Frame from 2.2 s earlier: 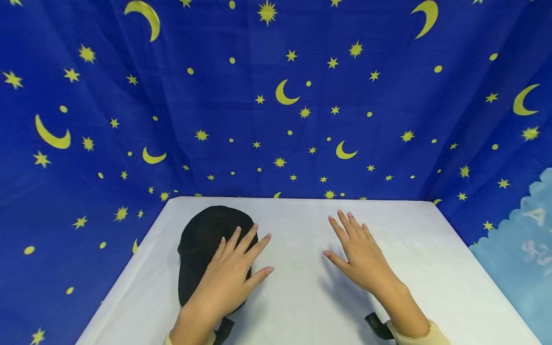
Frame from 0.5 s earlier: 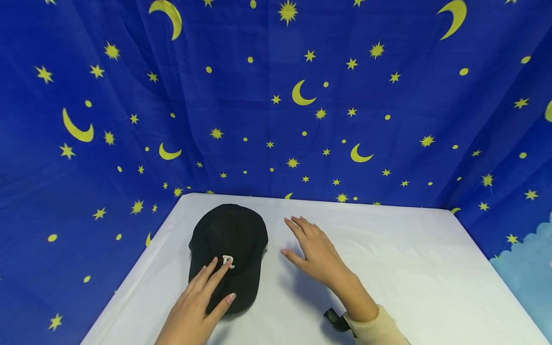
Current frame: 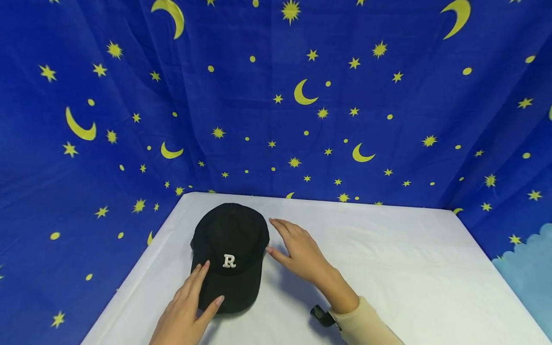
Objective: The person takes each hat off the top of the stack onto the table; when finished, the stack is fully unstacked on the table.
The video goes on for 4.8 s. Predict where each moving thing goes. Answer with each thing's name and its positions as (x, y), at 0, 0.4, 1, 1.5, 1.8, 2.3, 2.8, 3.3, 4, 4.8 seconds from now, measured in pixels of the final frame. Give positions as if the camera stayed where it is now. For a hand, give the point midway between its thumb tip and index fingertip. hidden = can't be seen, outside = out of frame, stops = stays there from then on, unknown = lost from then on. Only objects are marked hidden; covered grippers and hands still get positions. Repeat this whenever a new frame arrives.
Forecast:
left hand: (215, 278) (205, 283) (194, 291) (195, 295) (195, 300) (194, 305) (192, 303) (192, 302) (193, 302) (193, 295)
right hand: (266, 234) (258, 232) (255, 228) (257, 225) (260, 226) (263, 229) (263, 227) (261, 227) (260, 225) (260, 219)

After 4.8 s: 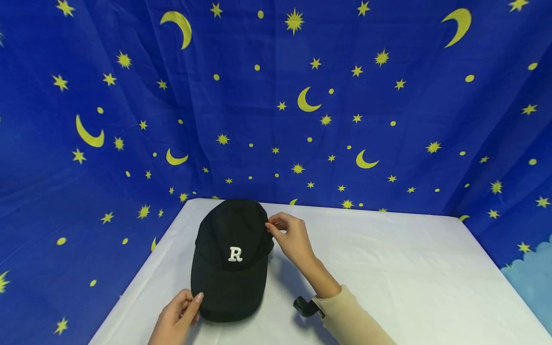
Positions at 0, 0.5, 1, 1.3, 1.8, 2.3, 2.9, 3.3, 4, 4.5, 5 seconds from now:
black baseball cap with white R: (233, 249) (232, 245) (230, 243) (231, 242) (240, 242) (250, 242) (264, 242) (276, 244) (286, 251) (295, 254) (306, 257)
left hand: (196, 301) (196, 296) (195, 294) (195, 294) (206, 296) (218, 299) (232, 297) (246, 301) (255, 306) (262, 310) (273, 314)
right hand: (264, 224) (265, 219) (265, 214) (267, 213) (278, 210) (290, 208) (304, 207) (316, 208) (327, 216) (336, 220) (346, 222)

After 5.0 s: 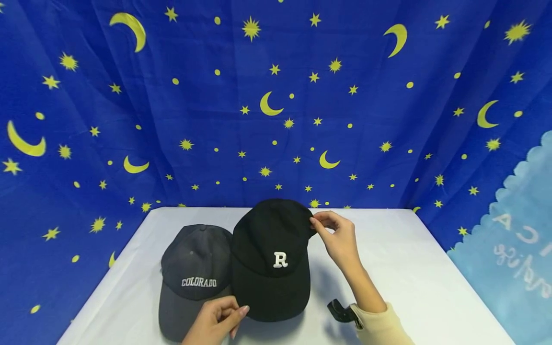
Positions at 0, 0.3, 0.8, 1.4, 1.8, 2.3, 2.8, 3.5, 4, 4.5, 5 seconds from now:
black baseball cap with white R: (272, 256) (278, 254) (286, 253) (299, 250) (306, 248) (314, 249) (320, 253) (333, 254) (341, 257) (351, 259) (361, 261)
left hand: (241, 317) (247, 314) (255, 312) (267, 307) (276, 301) (288, 300) (293, 302) (309, 302) (319, 305) (330, 307) (340, 307)
right hand: (309, 219) (315, 218) (323, 218) (336, 218) (346, 217) (351, 220) (356, 224) (368, 226) (374, 229) (382, 233) (394, 235)

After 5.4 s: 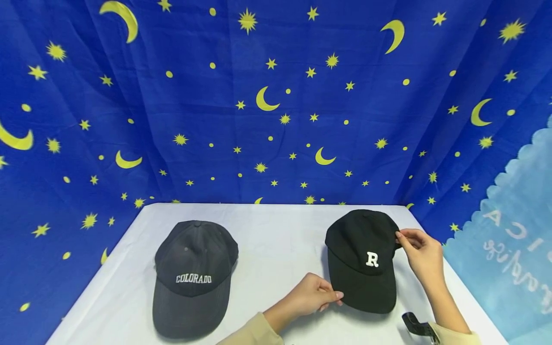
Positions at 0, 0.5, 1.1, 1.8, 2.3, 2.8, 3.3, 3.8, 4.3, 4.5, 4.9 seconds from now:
black baseball cap with white R: (361, 258) (369, 257) (382, 254) (390, 256) (392, 261) (393, 262) stops
left hand: (340, 301) (349, 300) (363, 297) (373, 300) (375, 302) (377, 303) (376, 302) (375, 303) stops
right hand: (396, 234) (404, 233) (416, 228) (425, 230) (427, 236) (428, 237) (428, 238) (427, 242) stops

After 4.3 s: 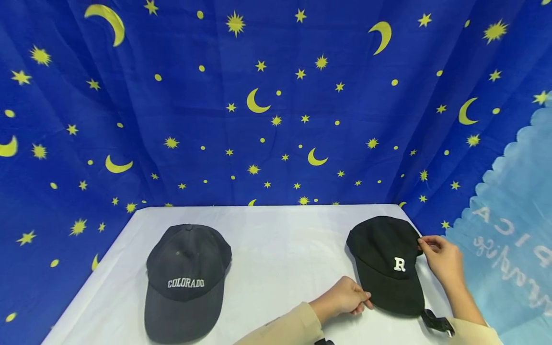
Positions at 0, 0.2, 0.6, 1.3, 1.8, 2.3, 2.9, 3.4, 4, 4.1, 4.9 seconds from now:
left hand: (369, 304) (369, 305) (370, 306) (370, 306) (370, 307) (370, 308) (370, 311) (369, 312) (373, 314) (371, 312) (357, 289)
right hand: (420, 241) (419, 242) (419, 243) (413, 247) (414, 248) (414, 247) (412, 249) (412, 249) (412, 238) (410, 237) (392, 227)

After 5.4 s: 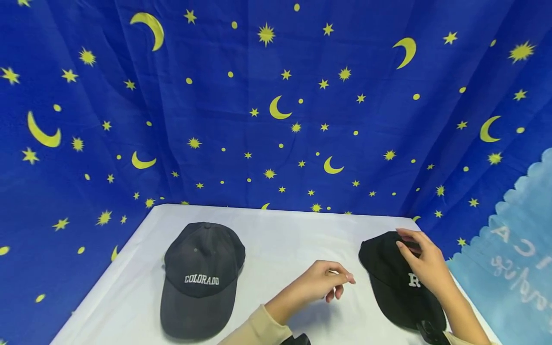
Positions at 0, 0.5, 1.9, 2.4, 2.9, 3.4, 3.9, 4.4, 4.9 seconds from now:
left hand: (352, 282) (341, 282) (304, 270) (284, 270) (264, 273) (236, 271) (215, 276) (192, 284) (182, 290)
right hand: (396, 237) (383, 233) (334, 227) (314, 228) (291, 229) (277, 229) (267, 233) (255, 238) (248, 239)

